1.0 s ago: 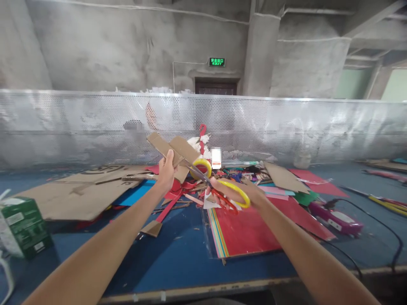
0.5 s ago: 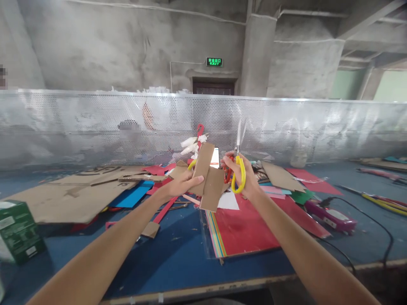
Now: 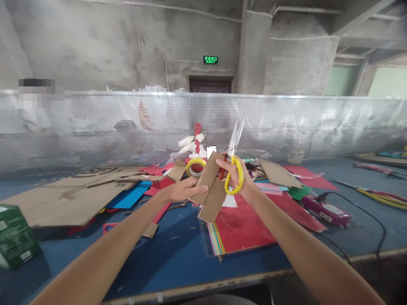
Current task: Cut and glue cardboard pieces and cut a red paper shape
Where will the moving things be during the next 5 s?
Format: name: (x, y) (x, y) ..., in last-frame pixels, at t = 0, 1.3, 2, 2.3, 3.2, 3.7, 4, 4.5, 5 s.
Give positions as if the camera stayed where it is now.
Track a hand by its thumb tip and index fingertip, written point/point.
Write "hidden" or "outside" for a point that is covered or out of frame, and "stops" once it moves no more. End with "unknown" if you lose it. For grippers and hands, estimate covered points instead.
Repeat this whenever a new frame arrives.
yellow and red handled scissors: (233, 161) (236, 160) (237, 160) (236, 160) (232, 161) (231, 161) (229, 159) (216, 183) (211, 185)
brown cardboard strip: (207, 175) (212, 173) (213, 171) (212, 171) (208, 174) (205, 177) (202, 175) (162, 153) (166, 155)
brown cardboard strip: (209, 203) (212, 197) (212, 197) (210, 197) (207, 201) (206, 205) (206, 200) (177, 171) (180, 169)
wider brown cardboard offcut: (216, 200) (219, 195) (218, 195) (217, 194) (214, 200) (213, 202) (211, 198) (183, 155) (189, 157)
left hand: (208, 189)/(208, 196) (209, 183)/(211, 163) (211, 182)/(212, 164) (210, 181)/(212, 163) (211, 176)/(211, 178) (210, 182)/(209, 194) unknown

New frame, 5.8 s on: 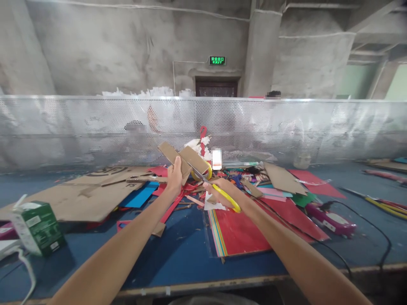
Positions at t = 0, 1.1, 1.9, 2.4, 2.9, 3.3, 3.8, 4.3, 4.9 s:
wider brown cardboard offcut: (195, 160) (198, 167) (201, 166) (202, 167) (200, 167) (201, 166) (199, 166) stops
left hand: (179, 157)/(184, 160) (184, 163)/(188, 164) (185, 162)/(191, 163) (187, 163)/(191, 162) (185, 164)/(190, 164) (186, 163)/(192, 164) (184, 161)/(190, 164) (181, 159)/(187, 164) (184, 159)/(190, 164)
right hand: (202, 184)/(211, 198) (204, 190)/(207, 196) (201, 194)/(208, 199) (205, 189)/(212, 200) (203, 187)/(212, 200) (202, 186)/(211, 201) (202, 185)/(209, 196) (206, 186)/(199, 181) (201, 189)/(200, 181)

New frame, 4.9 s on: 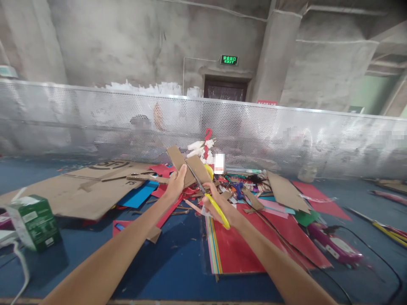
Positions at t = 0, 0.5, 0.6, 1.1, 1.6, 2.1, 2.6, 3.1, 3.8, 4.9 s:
yellow and red handled scissors: (209, 198) (209, 198) (209, 199) (210, 199) (209, 200) (209, 199) (211, 195) (229, 180) (225, 181) (242, 176)
brown cardboard strip: (179, 163) (180, 162) (180, 163) (183, 164) (184, 163) (185, 163) (187, 165) (205, 188) (190, 176) (218, 187)
wider brown cardboard offcut: (200, 169) (200, 169) (200, 170) (202, 170) (203, 171) (203, 174) (206, 189) (210, 208) (213, 208) (210, 224)
left hand: (187, 164)/(192, 168) (186, 164)/(192, 168) (188, 165)/(193, 169) (189, 166)/(195, 169) (192, 165)/(197, 169) (191, 165)/(198, 168) (193, 166)/(199, 171) (210, 192)/(209, 203) (195, 177)/(195, 184) (214, 190)/(215, 175)
right hand: (201, 198)/(201, 188) (202, 198)/(202, 189) (202, 198)/(202, 189) (202, 195)/(201, 190) (200, 196)/(201, 194) (201, 194)/(202, 204) (205, 186)/(203, 197) (216, 185)/(221, 177) (215, 191)/(220, 183) (228, 174)/(235, 172)

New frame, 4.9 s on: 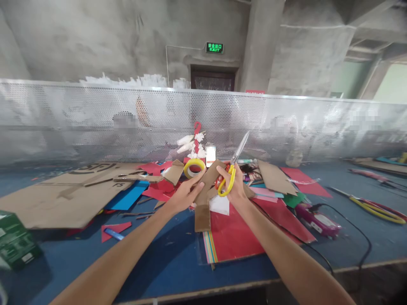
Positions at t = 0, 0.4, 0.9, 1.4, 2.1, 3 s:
yellow and red handled scissors: (231, 168) (238, 167) (229, 168) (219, 175) (207, 183) (199, 193)
brown cardboard strip: (209, 180) (211, 178) (208, 180) (199, 194) (181, 173) (178, 172)
left hand: (205, 184)/(206, 169) (203, 190)/(204, 173) (206, 180)/(207, 180) (206, 180)/(209, 185) (182, 160)/(185, 164) (175, 160)/(178, 163)
right hand: (218, 166)/(225, 165) (225, 163)/(233, 162) (217, 168)/(223, 166) (207, 174)/(213, 171) (201, 179)/(200, 185) (189, 189)/(195, 201)

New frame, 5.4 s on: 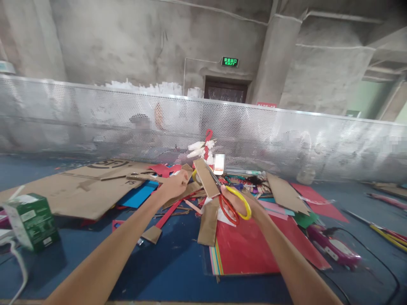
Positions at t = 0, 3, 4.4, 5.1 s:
yellow and red handled scissors: hidden (213, 206) (235, 224) (236, 226)
brown cardboard strip: (184, 191) hidden hidden (191, 200)
brown cardboard strip: hidden (199, 190) (203, 196) (219, 192)
left hand: (183, 185)/(187, 183) (191, 169)/(195, 173) (205, 176)/(201, 183) (189, 207)/(189, 203)

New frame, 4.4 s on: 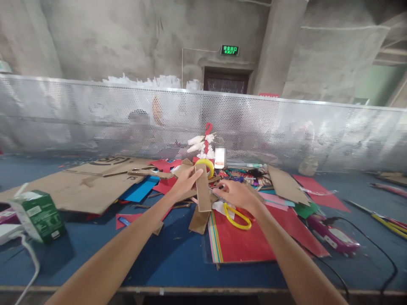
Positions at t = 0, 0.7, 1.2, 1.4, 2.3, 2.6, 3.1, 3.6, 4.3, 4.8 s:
brown cardboard strip: hidden (191, 194) (205, 189) (207, 189) (204, 184) (205, 184) (208, 182) (205, 180) stops
brown cardboard strip: (203, 189) (219, 185) (212, 188) (210, 189) (206, 186) (207, 186) (211, 181) hidden hidden hidden
left hand: (204, 170)/(200, 177) (189, 201)/(189, 196) (207, 175)/(205, 166) (210, 177)/(208, 164) (206, 172)/(203, 161) (206, 172)/(204, 162) (206, 173)/(208, 172) (205, 173)/(203, 172) (202, 171)/(199, 160) (201, 167)/(200, 159)
right hand: (214, 192)/(216, 192) (215, 182)/(216, 180) (207, 184)/(209, 181) (204, 186)/(206, 182) (205, 190)/(202, 186) (204, 192)/(202, 187) (212, 185)/(207, 185) (203, 188)/(204, 186) (205, 190)/(207, 190) (203, 187)/(204, 186)

